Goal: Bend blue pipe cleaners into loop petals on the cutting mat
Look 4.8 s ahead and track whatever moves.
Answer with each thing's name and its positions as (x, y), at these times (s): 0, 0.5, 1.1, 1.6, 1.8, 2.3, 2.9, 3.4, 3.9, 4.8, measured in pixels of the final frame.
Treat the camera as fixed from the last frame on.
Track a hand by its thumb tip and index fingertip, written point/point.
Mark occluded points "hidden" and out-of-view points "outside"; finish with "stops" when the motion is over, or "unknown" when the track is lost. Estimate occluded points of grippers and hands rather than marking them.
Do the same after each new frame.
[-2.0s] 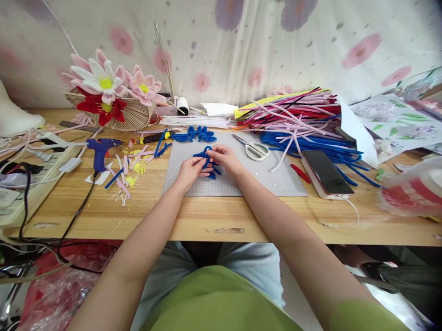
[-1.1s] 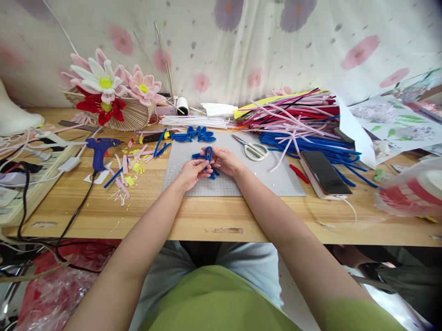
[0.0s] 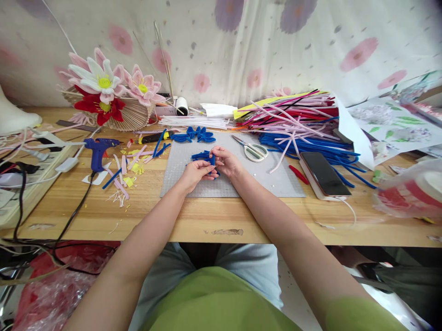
blue pipe cleaner petal piece: (207, 159) (206, 158) (192, 150) stops
long blue pipe cleaner: hidden hidden hidden hidden hidden hidden (270, 132) (266, 137) (209, 133) (245, 125)
left hand: (216, 166)/(213, 167) (209, 161)/(209, 160) (201, 173)/(211, 161) (208, 166)/(215, 156) (208, 166)/(215, 157) (217, 158)/(219, 158) (261, 140)/(260, 137) (242, 135)/(241, 136) (178, 135)/(178, 134) (196, 156)/(199, 155)
right hand: (210, 150)/(215, 153) (229, 135)/(228, 137) (268, 142)/(266, 140) (265, 138)/(261, 136) (263, 138)/(258, 135) (270, 140)/(263, 135) (271, 145)/(270, 138) (274, 144)/(274, 138) (275, 143)/(271, 136) (259, 133)/(259, 134)

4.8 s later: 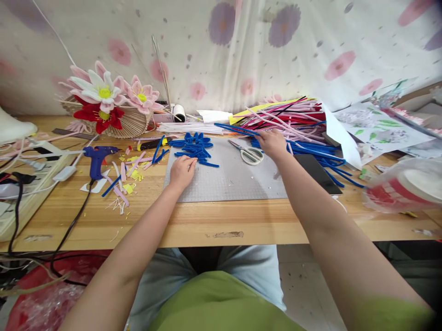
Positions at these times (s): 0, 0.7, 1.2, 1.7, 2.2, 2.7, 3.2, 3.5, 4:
long blue pipe cleaner: (240, 131) (218, 142) (202, 142) (205, 160) (208, 159) (204, 159) stops
left hand: (195, 161)/(198, 160) (201, 154)/(203, 158) (198, 160)/(202, 157) (209, 166)/(210, 167) (206, 166)/(207, 167) (203, 163)/(206, 165) (207, 170)/(213, 169) (207, 168)/(210, 168) (208, 172)/(211, 172)
right hand: (254, 137)/(254, 138) (225, 138)/(219, 135) (210, 142)/(200, 141) (206, 146)/(201, 136) (218, 141)/(208, 141) (209, 153)/(201, 151) (204, 163)/(203, 158) (203, 160)/(209, 162) (201, 167)/(206, 165)

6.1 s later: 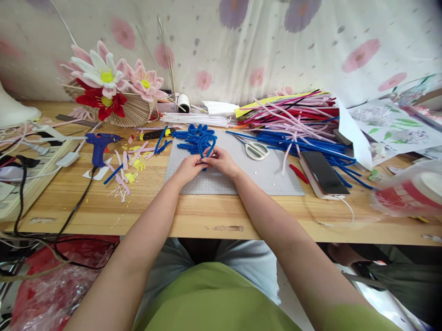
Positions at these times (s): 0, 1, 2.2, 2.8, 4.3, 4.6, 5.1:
long blue pipe cleaner: (207, 150) (210, 158) (213, 166) (214, 167) (198, 158) (200, 156) (192, 152)
left hand: (209, 165)/(207, 164) (214, 174)/(215, 166) (218, 179)/(218, 169) (217, 180)/(219, 166) (194, 152)/(189, 154) (194, 151)/(193, 149) (193, 151)/(196, 152)
right hand: (202, 160)/(209, 158) (209, 156)/(206, 153) (214, 140)/(217, 142) (217, 138)/(220, 142) (209, 157)/(208, 152) (208, 155)/(207, 151) (206, 155)/(206, 149)

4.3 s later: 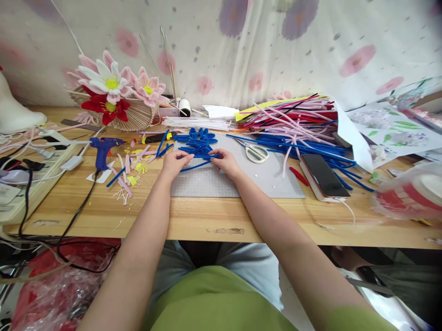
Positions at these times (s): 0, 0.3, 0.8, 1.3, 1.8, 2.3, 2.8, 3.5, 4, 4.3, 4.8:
long blue pipe cleaner: (200, 161) (201, 159) (194, 155) (190, 158) (189, 158) (185, 156) (194, 161) (193, 158) (185, 153) (195, 155) (192, 152)
short blue pipe cleaner piece: hidden hidden hidden (208, 160) (209, 159) (204, 157) (206, 158) (209, 157) (198, 173) (195, 157) (163, 143)
left hand: (195, 155)/(191, 157) (196, 154)/(195, 152) (194, 154)/(198, 155) (194, 154)/(194, 159) (194, 154)/(195, 157) (196, 151)/(194, 156) (204, 155)/(200, 163) (198, 151)/(200, 159) (188, 146)/(196, 153) (194, 148)/(197, 151) (195, 152)/(194, 152)
right hand: (210, 160)/(209, 155) (210, 158)/(208, 154) (207, 158)/(208, 152) (214, 161)/(211, 160) (214, 163)/(207, 157) (204, 158)/(206, 155) (208, 155)/(214, 149) (212, 153)/(212, 147) (202, 171)/(194, 164) (202, 167)/(197, 161) (203, 159)/(202, 160)

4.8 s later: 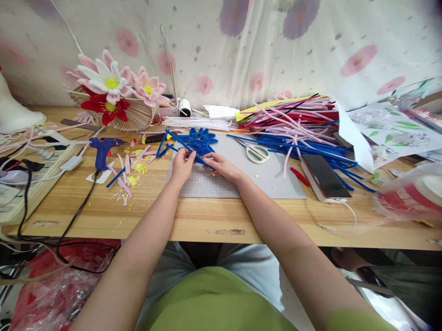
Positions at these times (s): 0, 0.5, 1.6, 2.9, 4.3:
long blue pipe cleaner: (192, 153) (189, 151) (190, 152) (172, 149) (180, 137)
short blue pipe cleaner piece: (163, 143) (163, 142) (168, 138) (169, 135) (168, 139)
left hand: (196, 152)/(194, 153) (194, 151)/(192, 152) (170, 141)/(168, 141) (167, 141)/(171, 145) (193, 145)/(196, 151)
right hand: (203, 159)/(203, 160) (204, 160)/(209, 161) (204, 158)/(207, 160) (187, 163)/(192, 172) (194, 157)/(195, 168)

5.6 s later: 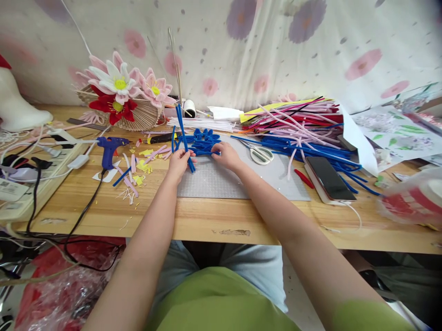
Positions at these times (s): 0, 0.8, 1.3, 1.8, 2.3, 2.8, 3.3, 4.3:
long blue pipe cleaner: (184, 140) (201, 143) (211, 145) (224, 152) (223, 151) (213, 167) (218, 151) (224, 147)
short blue pipe cleaner piece: (207, 154) (212, 159) (218, 155) (228, 156) (225, 162) (220, 161) (229, 153) (223, 139)
right hand: (213, 155)/(212, 154) (214, 160)/(215, 160) (216, 156)/(220, 151) (230, 151)/(235, 148) (223, 154)/(225, 148) (223, 153)/(224, 145) (228, 148)/(232, 142) (218, 154)/(221, 147)

